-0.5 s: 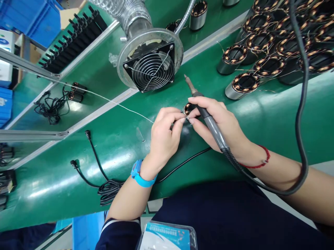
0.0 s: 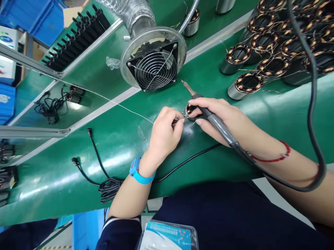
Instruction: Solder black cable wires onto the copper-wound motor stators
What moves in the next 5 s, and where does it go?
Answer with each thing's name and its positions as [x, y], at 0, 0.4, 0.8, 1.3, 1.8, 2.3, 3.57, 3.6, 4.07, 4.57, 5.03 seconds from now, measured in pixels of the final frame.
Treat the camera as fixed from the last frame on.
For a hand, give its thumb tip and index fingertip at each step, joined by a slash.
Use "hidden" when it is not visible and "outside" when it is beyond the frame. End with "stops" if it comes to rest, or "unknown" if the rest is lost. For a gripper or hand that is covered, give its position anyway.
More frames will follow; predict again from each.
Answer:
soldering iron: [214, 121] [210, 118] [250, 142] [249, 147] [248, 148] [246, 148] [205, 118] [205, 118] [212, 117] [208, 116] [229, 115]
copper-wound motor stator: [193, 111] [193, 110] [196, 110] [196, 110] [196, 110] [196, 110] [192, 112] [192, 112] [195, 117] [192, 120] [145, 117]
coiled black cable: [111, 186] [111, 186] [116, 183] [119, 180] [121, 179] [123, 178] [113, 185] [113, 185] [114, 183] [106, 188] [128, 155]
thin solder wire: [107, 99] [104, 102] [105, 104] [105, 106] [106, 108] [107, 108] [96, 114] stops
left hand: [179, 119]/[183, 124] [178, 118]/[181, 121] [180, 118]/[183, 121] [179, 117]/[183, 121] [178, 118]/[183, 121] [179, 118]/[183, 121] [178, 115]/[178, 121] [178, 115]/[178, 120] [189, 116]/[184, 118] [192, 121]/[189, 129] [112, 98]/[112, 95]
right hand: [196, 120]/[185, 104] [193, 113]/[185, 96] [218, 134]/[217, 123] [221, 140]/[219, 133] [219, 140]/[218, 135] [220, 141]/[217, 134] [192, 117]/[180, 102] [191, 119]/[181, 102] [193, 121]/[187, 99] [191, 114]/[185, 101] [204, 112]/[200, 95]

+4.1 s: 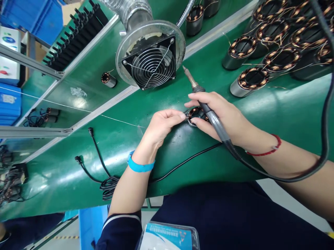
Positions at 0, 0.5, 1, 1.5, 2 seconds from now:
soldering iron: [211, 116] [208, 115] [229, 114] [232, 105] [234, 94]
copper-wound motor stator: [195, 116] [192, 119] [144, 117] stops
coiled black cable: [110, 185] [102, 189] [126, 155] stops
copper-wound motor stator: [108, 80] [108, 80] [108, 80] [85, 71] [60, 62]
copper-wound motor stator: hidden [110, 77] [110, 77] [110, 77] [110, 85]
left hand: [188, 115]/[183, 117] [192, 120]/[188, 128] [111, 98]/[111, 94] [98, 80]/[92, 82] [98, 80]/[90, 73]
right hand: [193, 120]/[185, 98] [191, 113]/[184, 99] [204, 111]/[199, 93] unknown

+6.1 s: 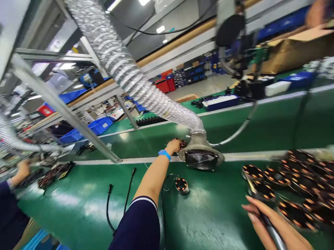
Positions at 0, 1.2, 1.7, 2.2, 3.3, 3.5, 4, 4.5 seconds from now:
soldering iron: hidden hidden hidden outside [236, 238] [239, 236] [244, 240] [244, 242]
copper-wound motor stator: hidden [266, 215] [266, 215] [266, 215] [225, 230] [226, 226] stops
coiled black cable: [163, 215] [163, 215] [163, 215] outside [121, 238] stops
left hand: [183, 148]/[181, 145] [270, 208]/[285, 202] [159, 178]/[163, 175] [165, 191]/[171, 187] [205, 215]/[201, 220] [207, 225]/[206, 230] [205, 211]/[204, 213] [208, 202]/[211, 204]

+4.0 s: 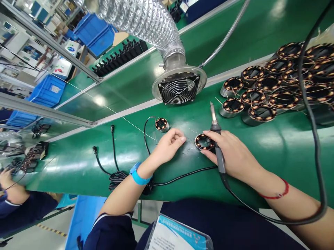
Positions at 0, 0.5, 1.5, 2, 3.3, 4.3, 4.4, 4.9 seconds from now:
soldering iron: [218, 147] [217, 149] [273, 139] [307, 142] [267, 147] [258, 149] [257, 156] [247, 159]
copper-wound motor stator: [205, 142] [204, 143] [213, 136] stops
coiled black cable: [171, 181] [171, 181] [204, 162] [197, 159] [196, 181] [179, 183] stops
left hand: [185, 138]/[184, 140] [188, 130]/[190, 131] [205, 165]/[201, 166] [206, 163]/[192, 161] [232, 142]/[212, 146] [196, 136]/[193, 138] stops
right hand: [201, 149]/[202, 134] [202, 148]/[199, 134] [241, 131]/[241, 113] [253, 130]/[258, 109] [228, 143]/[232, 122] [228, 142]/[227, 127] [230, 147]/[228, 137] [225, 149]/[218, 148]

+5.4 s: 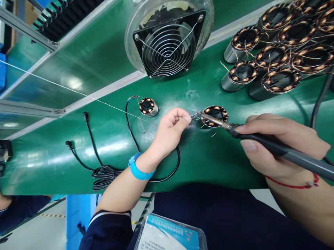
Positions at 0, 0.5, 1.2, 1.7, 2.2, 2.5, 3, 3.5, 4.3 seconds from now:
soldering iron: [277, 148] [261, 140] [234, 123] [230, 123] [234, 123] [234, 123] [232, 123] [266, 131] [271, 165]
thin solder wire: [99, 101] [99, 101] [99, 101] [85, 96] [87, 79] [88, 83] [90, 89] [97, 103] [97, 103]
left hand: [191, 116]/[188, 120] [191, 115]/[188, 119] [191, 114]/[188, 119] [189, 116]/[187, 119] [194, 120]/[196, 126] [186, 118]/[189, 123] [188, 118]/[189, 121] [191, 122]/[190, 125] [190, 121]/[189, 124]
right hand: [239, 135]/[232, 130] [223, 130]/[222, 115] [206, 118]/[205, 95] [203, 117]/[209, 88] [200, 121]/[210, 89] [203, 125]/[202, 97] [200, 119]/[205, 88] [224, 118]/[224, 91] [233, 150]/[231, 145]

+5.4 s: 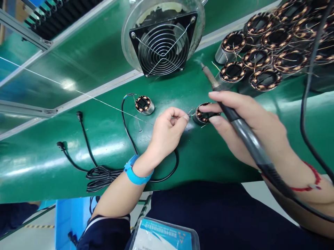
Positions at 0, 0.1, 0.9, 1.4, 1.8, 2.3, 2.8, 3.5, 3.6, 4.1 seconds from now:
soldering iron: [240, 128] [232, 128] [224, 124] [225, 124] [225, 125] [230, 127] [213, 121] [263, 160] stops
thin solder wire: [97, 99] [97, 99] [97, 99] [93, 96] [96, 85] [92, 89] [94, 93] [102, 103] stops
left hand: [185, 118]/[185, 119] [186, 117]/[185, 120] [190, 117]/[192, 119] [188, 120]/[196, 124] [191, 121]/[197, 122] [181, 121]/[188, 125] [179, 120]/[184, 122] [185, 124]/[187, 125] stops
right hand: [210, 119]/[204, 94] [205, 120]/[202, 96] [199, 121]/[199, 96] [199, 120]/[198, 96] [200, 122]/[199, 98] [206, 126]/[198, 103] [196, 114]/[189, 97] [228, 147]/[224, 143] [224, 147]/[222, 145] [227, 148]/[224, 142]

